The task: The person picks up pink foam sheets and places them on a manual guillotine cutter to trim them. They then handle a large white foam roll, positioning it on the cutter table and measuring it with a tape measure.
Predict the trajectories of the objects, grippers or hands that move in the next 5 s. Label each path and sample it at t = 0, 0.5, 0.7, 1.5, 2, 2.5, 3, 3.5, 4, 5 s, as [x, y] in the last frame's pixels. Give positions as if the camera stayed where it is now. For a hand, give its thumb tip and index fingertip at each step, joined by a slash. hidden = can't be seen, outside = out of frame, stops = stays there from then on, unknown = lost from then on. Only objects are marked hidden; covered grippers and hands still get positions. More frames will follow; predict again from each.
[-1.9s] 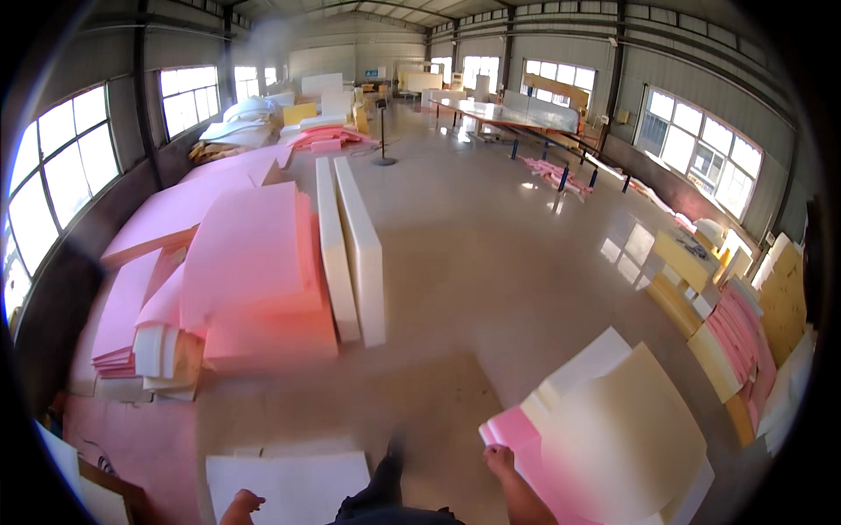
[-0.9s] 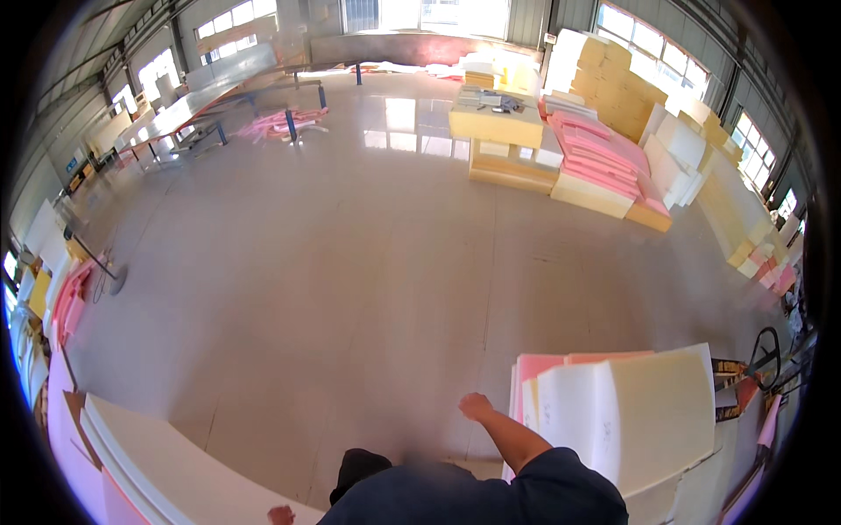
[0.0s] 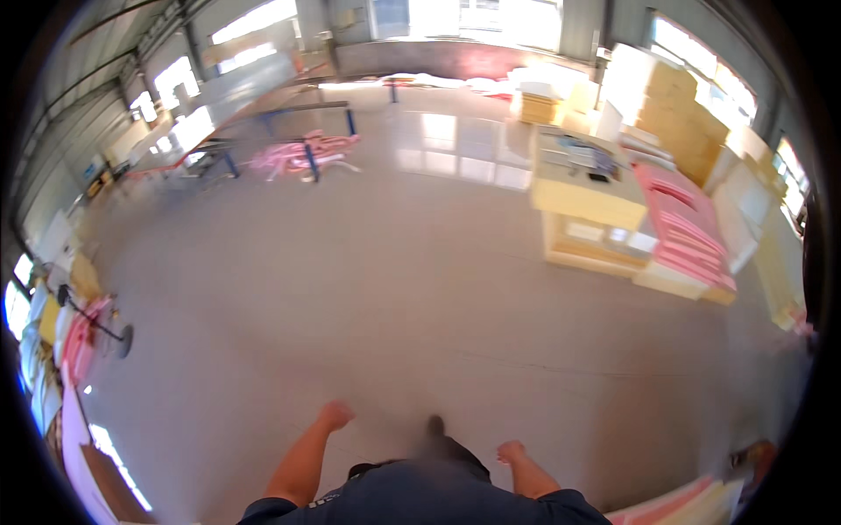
left hand: [348, 420]/[347, 415] [314, 383]/[307, 387] [344, 307]/[335, 311] [361, 221]/[357, 225] [394, 128]/[391, 131] [374, 137]/[370, 142] [362, 108]/[358, 109] [343, 109]/[341, 112] [323, 114]/[322, 117] [275, 80]/[274, 81]
right hand: [496, 457]/[498, 455] [503, 308]/[506, 308] [505, 319]/[507, 320] [473, 172]/[473, 173] [459, 167]/[461, 169] [441, 123]/[441, 125] [411, 111]/[410, 113] [390, 102]/[391, 103] [355, 94]/[356, 95] [317, 82]/[317, 83]

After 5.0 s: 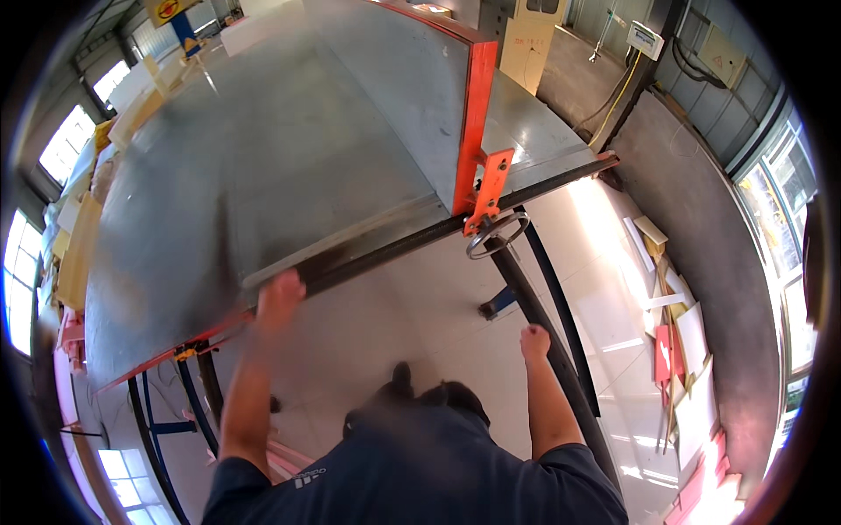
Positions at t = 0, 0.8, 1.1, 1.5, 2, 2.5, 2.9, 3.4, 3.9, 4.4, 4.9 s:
red-edged metal guide fence: [401, 92] [409, 75] [409, 72] [413, 87] [432, 95] [447, 101] [443, 92] [453, 85] [506, 91] [509, 92] [512, 93]
metal handwheel with crank: [498, 236] [498, 236] [498, 236] [489, 226] [487, 236] [496, 216] [502, 200] [511, 227] [535, 197] stops
small black locking knob: hidden [490, 134] [493, 125] [494, 73] [494, 73] [494, 73] [494, 73] [494, 73] hidden hidden hidden
left hand: [275, 296]/[275, 286] [459, 39]/[453, 39] [463, 36]/[456, 36] [465, 34]/[456, 40] unknown
right hand: [515, 324]/[517, 324] [448, 195]/[457, 208] [465, 195]/[467, 199] [469, 224]/[476, 229] [510, 199]/[513, 206] [513, 277]/[512, 282] [473, 218]/[480, 215] [530, 197]/[533, 205] [539, 181]/[543, 187] [552, 174]/[557, 189] [550, 175]/[555, 189]

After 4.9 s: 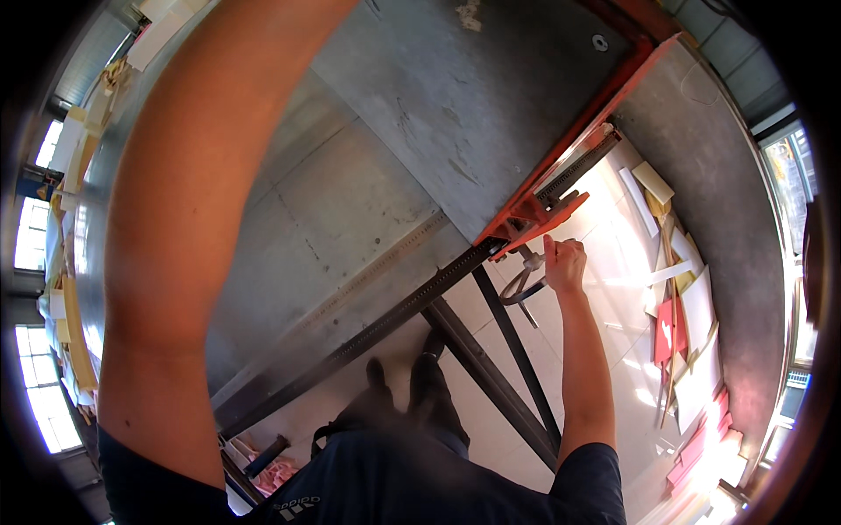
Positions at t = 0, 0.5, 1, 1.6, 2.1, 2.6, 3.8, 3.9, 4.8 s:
red-edged metal guide fence: [467, 105] [297, 38] [206, 60] hidden hidden hidden hidden hidden hidden
left hand: outside outside [302, 458]/[301, 459] [329, 497]/[335, 496] [400, 486]/[409, 482] [424, 524]/[433, 521] outside outside outside
right hand: [548, 237]/[554, 257] [556, 225]/[563, 242] [380, 349]/[395, 348] [236, 399]/[242, 390] [281, 456]/[278, 452] [318, 488]/[316, 487] outside outside outside

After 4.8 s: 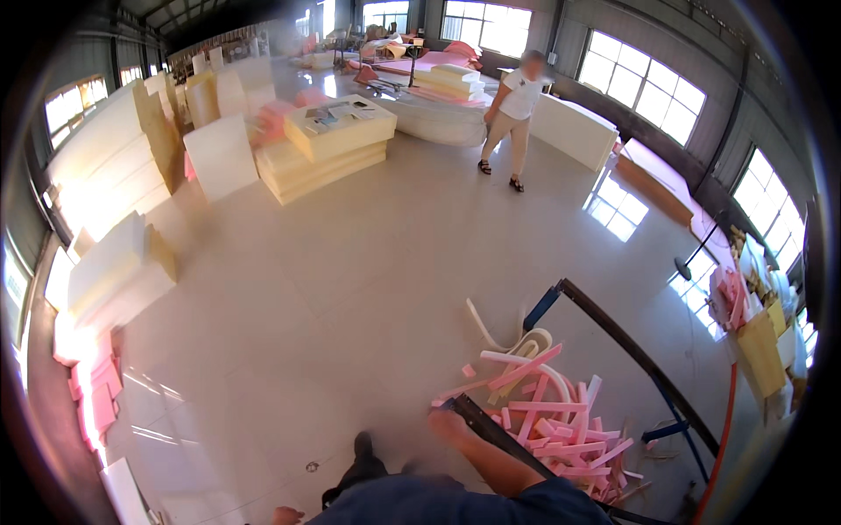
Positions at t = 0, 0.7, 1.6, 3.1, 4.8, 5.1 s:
large white wrapped foam roll: [431, 123] [431, 123] [431, 123] [436, 158] [406, 159] [426, 149]
left hand: [304, 515]/[298, 514] [342, 352]/[336, 348] [349, 260]/[345, 259] [349, 291]/[344, 296] [375, 285]/[376, 296] [389, 285]/[390, 294]
right hand: [427, 424]/[431, 423] [428, 330]/[431, 333] [437, 254]/[440, 257] [440, 279]/[443, 285] [357, 320]/[357, 323] [361, 322]/[362, 324]

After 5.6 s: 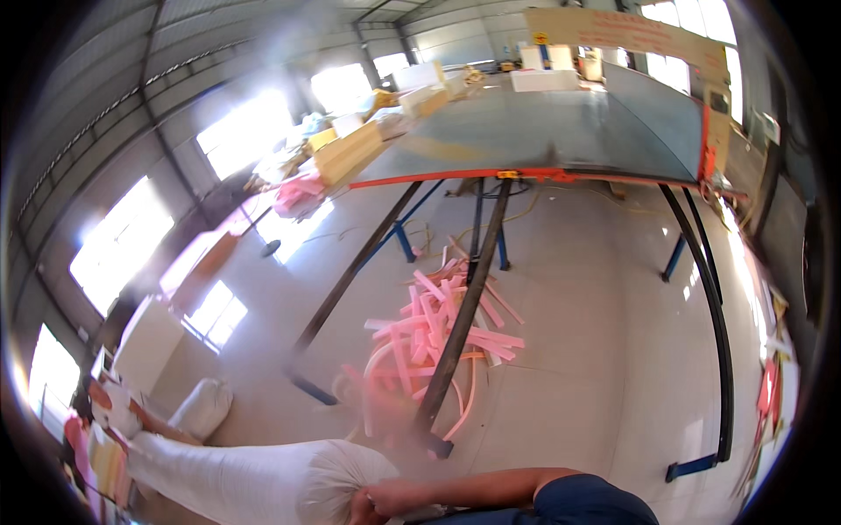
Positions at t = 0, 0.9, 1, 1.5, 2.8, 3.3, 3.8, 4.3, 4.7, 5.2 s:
large white wrapped foam roll: [256, 480] [465, 272] [487, 245] [537, 187] [603, 105] [645, 101] [631, 117] [626, 165] [622, 166] [617, 158]
left hand: [387, 483]/[388, 477] [562, 256]/[551, 247] [573, 231]/[561, 222] [591, 162]/[587, 163] [626, 107]/[629, 110] [672, 122]/[676, 127] [670, 129]/[667, 125] [595, 116]/[590, 120] [610, 116]/[611, 125] [614, 115]/[612, 124]
right hand: [384, 511]/[378, 509] [553, 268]/[550, 269] [565, 240]/[562, 241] [593, 172]/[589, 175] [635, 103]/[635, 106] [674, 118]/[674, 122] [679, 144]/[680, 148] [630, 189]/[627, 190] [620, 174]/[618, 175] [622, 169]/[620, 168]

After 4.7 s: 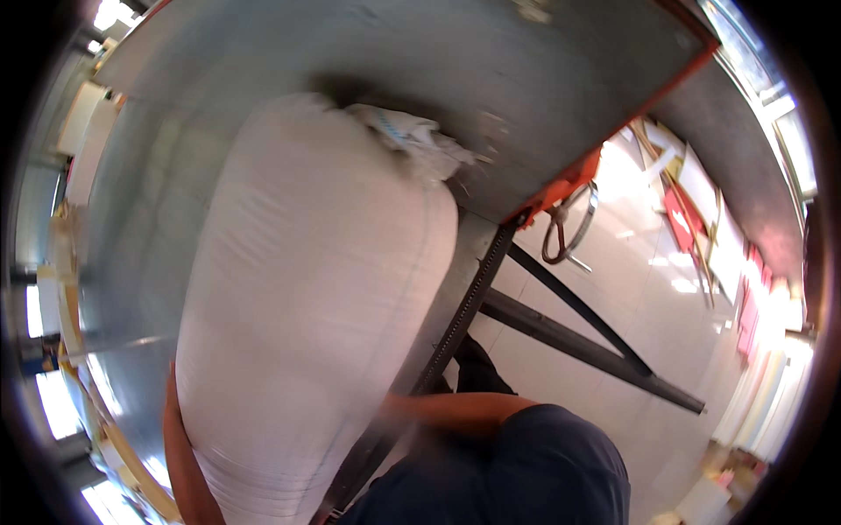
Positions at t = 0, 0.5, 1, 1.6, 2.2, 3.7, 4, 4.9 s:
large white wrapped foam roll: [296, 328] [274, 337] [274, 388] outside [254, 516] outside outside outside
left hand: [174, 355]/[199, 355] [178, 363]/[201, 367] [217, 465]/[200, 461] outside [328, 521]/[323, 510] [319, 514]/[326, 508] outside outside
right hand: [352, 407]/[348, 406] [341, 396]/[337, 400] [401, 420]/[410, 418] [264, 515]/[243, 511] [212, 508]/[194, 482] outside outside outside

